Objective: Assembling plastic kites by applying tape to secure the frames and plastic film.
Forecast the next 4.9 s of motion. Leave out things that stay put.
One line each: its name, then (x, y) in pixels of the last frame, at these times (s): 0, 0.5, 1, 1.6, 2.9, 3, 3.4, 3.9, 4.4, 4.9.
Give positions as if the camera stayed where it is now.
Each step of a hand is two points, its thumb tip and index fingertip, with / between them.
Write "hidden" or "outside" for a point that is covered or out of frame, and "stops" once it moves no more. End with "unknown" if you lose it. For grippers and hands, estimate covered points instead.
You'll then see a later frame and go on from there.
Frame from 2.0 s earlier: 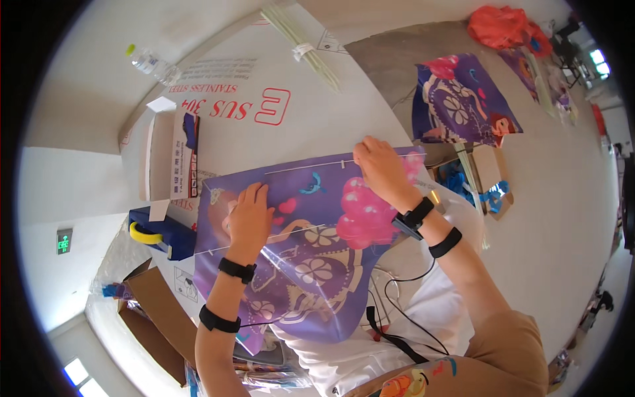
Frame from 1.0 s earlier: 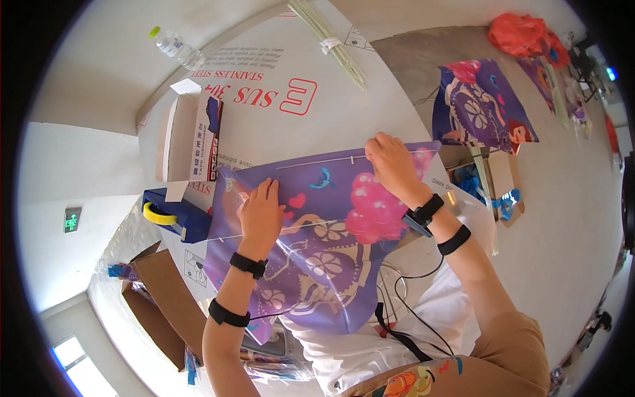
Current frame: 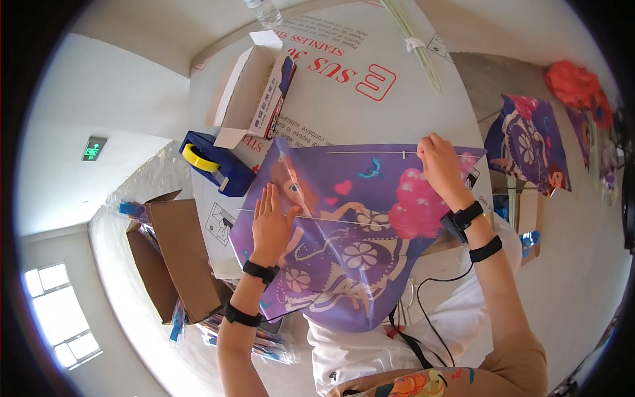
purple princess kite: (345, 226) (345, 225) (345, 224) (347, 221) (354, 216) stops
small open white and blue carton: (256, 91) (256, 91) (244, 84) stops
left hand: (296, 208)/(273, 186) (284, 186)/(268, 179) (262, 131)/(242, 123) unknown
right hand: (426, 154)/(425, 153) (426, 150)/(425, 151) (425, 151)/(425, 151) (425, 146)/(424, 145) (425, 150)/(422, 145) (423, 149)/(421, 145) (419, 149)/(418, 143) (402, 153)/(404, 148) stops

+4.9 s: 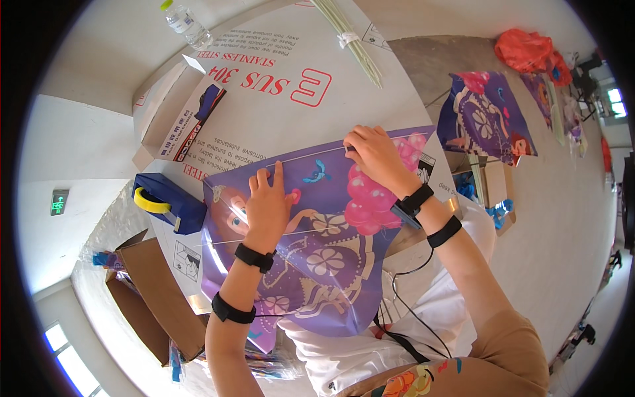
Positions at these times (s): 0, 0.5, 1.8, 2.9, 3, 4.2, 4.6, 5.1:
left hand: (292, 196)/(280, 164) (289, 199)/(277, 164) (287, 199)/(276, 164) (242, 281)/(221, 249) (238, 290)/(218, 261) outside (169, 275)/(168, 262) (136, 329)/(130, 315)
right hand: (351, 153)/(354, 149) (351, 154)/(353, 145) (370, 141)/(363, 136) (365, 172)/(359, 162) (366, 173)/(360, 163) (371, 222)/(363, 203) (257, 361)/(243, 347) (254, 396)/(248, 387)

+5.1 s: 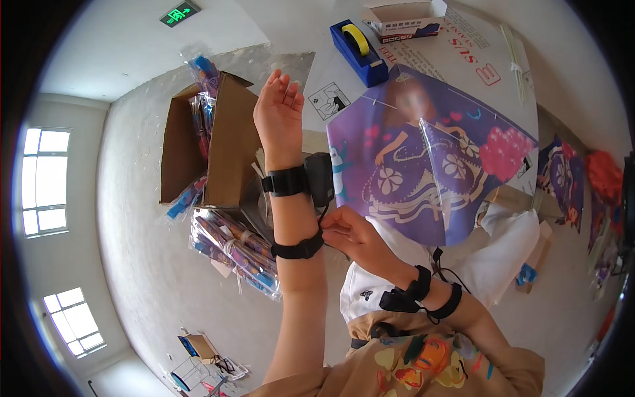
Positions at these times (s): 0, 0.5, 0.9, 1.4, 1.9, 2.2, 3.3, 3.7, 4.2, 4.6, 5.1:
left hand: (272, 81)/(278, 70) (289, 123)/(287, 118) (281, 167)/(284, 168) (332, 196)/(329, 198) (320, 166)/(324, 166) (344, 179)/(346, 174) (514, 307)/(507, 307) (532, 322)/(523, 318) (478, 321)/(486, 309) (482, 350)/(494, 332) (456, 245)/(465, 235)
right hand: (326, 235)/(324, 224) (331, 274)/(320, 261) (321, 301)/(311, 299) (331, 270)/(345, 276) (336, 277)/(346, 286) (449, 214)/(441, 213) (513, 179)/(511, 178) (467, 206)/(470, 206) (544, 172)/(544, 173) (554, 165)/(553, 165) (477, 180)/(476, 175)

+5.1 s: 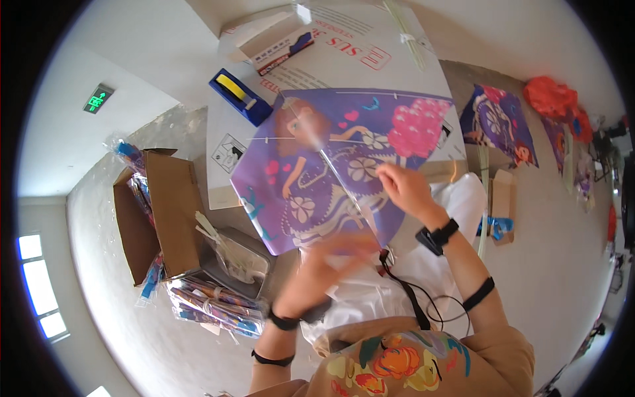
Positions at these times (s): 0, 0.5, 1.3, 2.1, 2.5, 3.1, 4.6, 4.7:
long strip of clear tape: hidden hidden (246, 95) (290, 138) (302, 158) (300, 160) (393, 92) (394, 93)
left hand: (366, 258)/(373, 245) (252, 134)/(241, 122) (255, 115)/(249, 112) (253, 117)/(246, 113) (248, 118)/(244, 120) (251, 117)/(251, 122) (323, 89)/(321, 89) (324, 89)/(322, 89)
right hand: (384, 175)/(381, 170) (265, 100)/(268, 95) (247, 96)/(256, 96) (330, 174)/(336, 180) (354, 204)/(358, 206) (355, 203)/(360, 201) (453, 101)/(453, 103) (453, 101)/(453, 103)

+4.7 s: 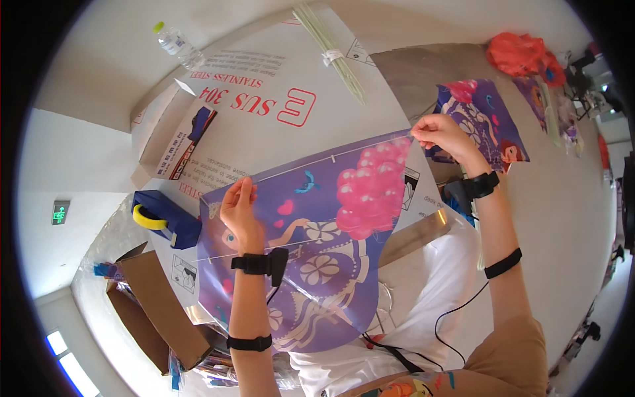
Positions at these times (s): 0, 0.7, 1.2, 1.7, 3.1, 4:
left hand: (245, 181)/(244, 179) (252, 179)/(252, 179) (253, 181)/(250, 184) (253, 182)/(250, 184) (253, 183)/(248, 185) (263, 182)/(259, 165)
right hand: (413, 134)/(413, 134) (409, 132)/(412, 126) (404, 134)/(411, 127) (404, 131)/(410, 125) (398, 135)/(408, 126) (359, 119)/(355, 120)

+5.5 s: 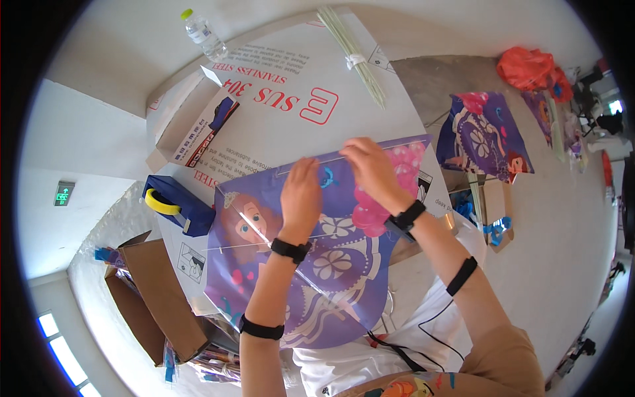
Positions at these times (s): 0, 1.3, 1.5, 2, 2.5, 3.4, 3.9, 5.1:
short piece of clear tape: hidden hidden hidden (197, 206) (200, 208) (208, 198) (212, 217) (443, 162)
left hand: (315, 180)/(313, 162) (195, 213)/(191, 208) (186, 215)/(193, 218) (192, 211)/(196, 211) (211, 220)/(201, 212) (202, 231)/(185, 221) (206, 230)/(192, 208) (405, 204)/(403, 171)
right hand: (351, 159)/(347, 154) (430, 143)/(426, 132) (316, 177)/(308, 164) (196, 207)/(205, 205) (202, 210)/(214, 209) (221, 203)/(222, 196) (219, 221)/(224, 214) (447, 161)/(454, 160)

